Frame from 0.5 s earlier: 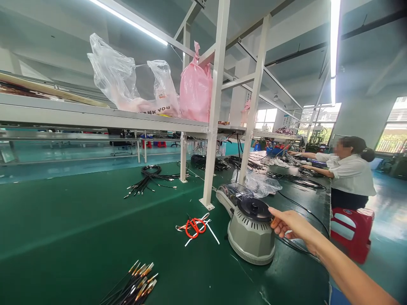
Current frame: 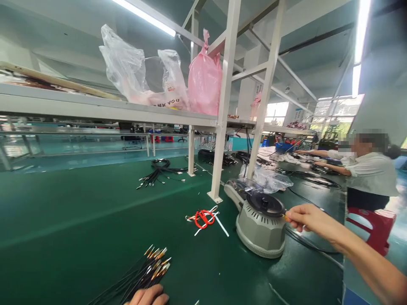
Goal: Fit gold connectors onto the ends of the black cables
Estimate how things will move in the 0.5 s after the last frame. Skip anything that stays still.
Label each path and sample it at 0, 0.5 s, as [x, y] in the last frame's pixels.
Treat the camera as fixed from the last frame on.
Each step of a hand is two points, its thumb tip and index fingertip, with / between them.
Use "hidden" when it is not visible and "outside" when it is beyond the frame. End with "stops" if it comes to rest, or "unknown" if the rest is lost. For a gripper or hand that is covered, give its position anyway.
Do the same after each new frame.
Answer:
small piece of amber tape: [287, 219] [223, 255]
right hand: [287, 212]/[293, 221] [228, 259]/[222, 258]

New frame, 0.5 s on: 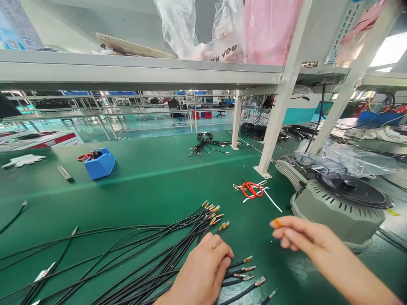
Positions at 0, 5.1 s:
left hand: [226, 260]/[233, 266] [237, 255]/[237, 269]

